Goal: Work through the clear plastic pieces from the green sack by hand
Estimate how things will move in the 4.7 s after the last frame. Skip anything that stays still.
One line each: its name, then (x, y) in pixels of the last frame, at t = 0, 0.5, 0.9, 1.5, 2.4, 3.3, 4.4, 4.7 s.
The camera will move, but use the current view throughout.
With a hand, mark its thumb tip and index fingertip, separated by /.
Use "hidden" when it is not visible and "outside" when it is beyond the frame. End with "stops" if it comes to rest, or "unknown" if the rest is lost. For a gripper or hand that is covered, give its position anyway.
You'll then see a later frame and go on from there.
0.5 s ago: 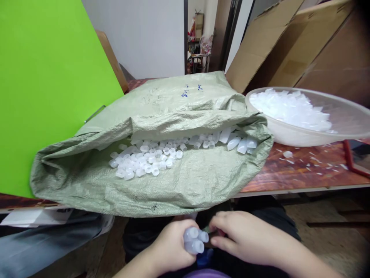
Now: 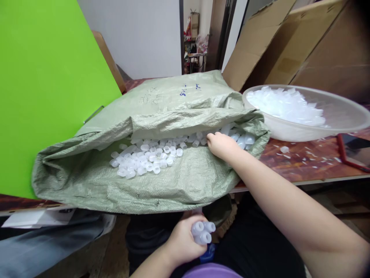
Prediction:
bunch of clear plastic tubes: (202, 232) (202, 233) (203, 233) (205, 226) (203, 220) (204, 211) (201, 224) (206, 227)
small clear plastic cap: hidden (203, 152) (203, 152) (203, 152) (203, 152) (203, 152) (213, 221) (218, 228)
left hand: (203, 245)/(209, 228) (204, 249)/(212, 230) (202, 250)/(212, 234) (205, 236)/(210, 228) (203, 225)/(206, 221) (203, 225)/(206, 216) (215, 252)/(210, 223) (219, 257)/(204, 225)
right hand: (208, 141)/(209, 141) (220, 233)/(208, 225) (223, 239)/(209, 235) (216, 235)/(213, 226) (218, 224)/(214, 224) (213, 200)/(213, 194) (213, 226)/(203, 213) (218, 236)/(210, 227)

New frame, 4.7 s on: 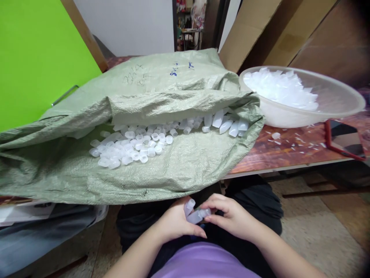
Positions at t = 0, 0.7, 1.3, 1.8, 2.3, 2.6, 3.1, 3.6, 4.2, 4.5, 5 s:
bunch of clear plastic tubes: (195, 212) (196, 212) (192, 212) (191, 208) (190, 204) (195, 218) (194, 232) (192, 224) (197, 209) (199, 211) (197, 220)
small clear plastic cap: (205, 129) (205, 129) (205, 129) (205, 129) (203, 130) (205, 216) (205, 217) (204, 217) hidden hidden hidden
left hand: (206, 239)/(193, 211) (202, 224)/(191, 212) (195, 212)/(189, 214) (193, 196)/(192, 189) (196, 210)/(194, 204) (204, 232)/(204, 224) (202, 254)/(198, 253) (199, 222)/(197, 226) (202, 217)/(199, 198) (204, 219)/(202, 200) (199, 204)/(205, 217)
right hand: (206, 221)/(199, 212) (204, 212)/(200, 210) (199, 205)/(199, 211) (210, 202)/(210, 207) (207, 135)/(202, 132) (211, 221)/(199, 216) (211, 241)/(196, 239) (206, 227)/(198, 220) (207, 208)/(206, 209) (204, 206)/(207, 208) (212, 218)/(208, 220)

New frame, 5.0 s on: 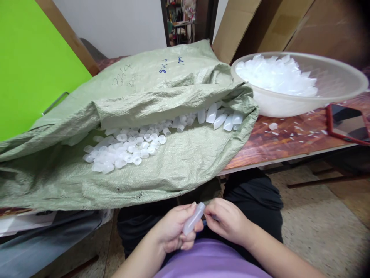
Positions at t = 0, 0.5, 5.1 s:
left hand: (196, 202)/(202, 214) (204, 215)/(202, 208) (171, 121)/(175, 111)

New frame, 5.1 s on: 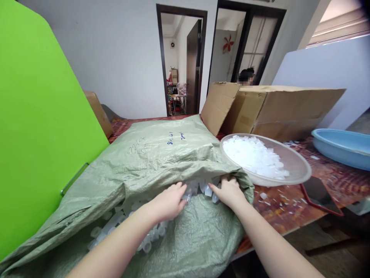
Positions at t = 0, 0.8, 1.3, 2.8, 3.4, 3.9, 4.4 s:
green woven sack: (153, 193) (153, 186) (154, 201) stops
bunch of clear plastic tubes: hidden hidden hidden hidden hidden (208, 231) (213, 215)
single clear plastic tube: hidden hidden hidden hidden hidden (224, 210) (229, 203)
left hand: (185, 200)/(186, 186) (151, 133)/(165, 116) (199, 216)/(200, 205) unknown
right hand: (212, 183)/(224, 177) (194, 195)/(196, 183) (201, 197)/(204, 187) unknown

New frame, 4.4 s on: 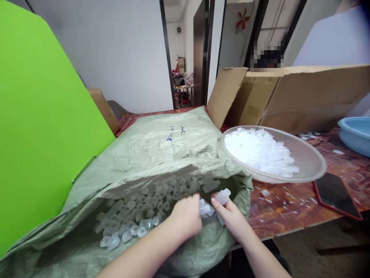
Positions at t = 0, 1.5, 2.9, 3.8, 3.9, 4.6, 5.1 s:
bunch of clear plastic tubes: (205, 208) (182, 202) (205, 231) (188, 237) (177, 245) (173, 244) (174, 251)
single clear plastic tube: (222, 198) (210, 207) (214, 205) (217, 195) (218, 202) (215, 207) (215, 207)
left hand: (195, 215)/(200, 202) (195, 205)/(187, 199) (203, 239)/(206, 227) (186, 245)/(187, 238) (171, 252)/(174, 247) (171, 252)/(171, 248) (173, 261)/(173, 253)
right hand: (213, 199)/(211, 196) (201, 208)/(199, 203) (207, 207)/(206, 205) (215, 202)/(220, 207) (217, 201)/(223, 197) (183, 209)/(179, 202) (180, 231)/(172, 229)

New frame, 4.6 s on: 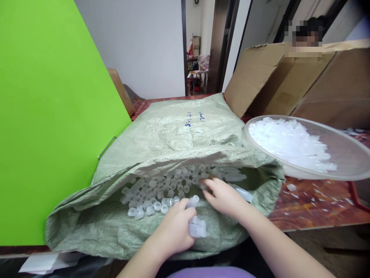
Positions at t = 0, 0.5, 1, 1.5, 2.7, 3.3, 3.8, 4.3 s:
bunch of clear plastic tubes: (196, 221) (196, 228) (198, 229) (200, 232) (198, 223) stops
left hand: (194, 228)/(194, 225) (196, 235)/(196, 229) (197, 237)/(198, 229) (199, 239)/(200, 231) (197, 235)/(202, 225) (197, 232)/(198, 224) (201, 230)/(198, 224) (199, 230)/(199, 223)
right hand: (205, 192)/(199, 185) (206, 211)/(197, 208) (201, 212)/(198, 204) (205, 214)/(200, 206) (208, 177)/(205, 175) (209, 209)/(203, 199) (208, 234)/(209, 228) (209, 236)/(205, 223)

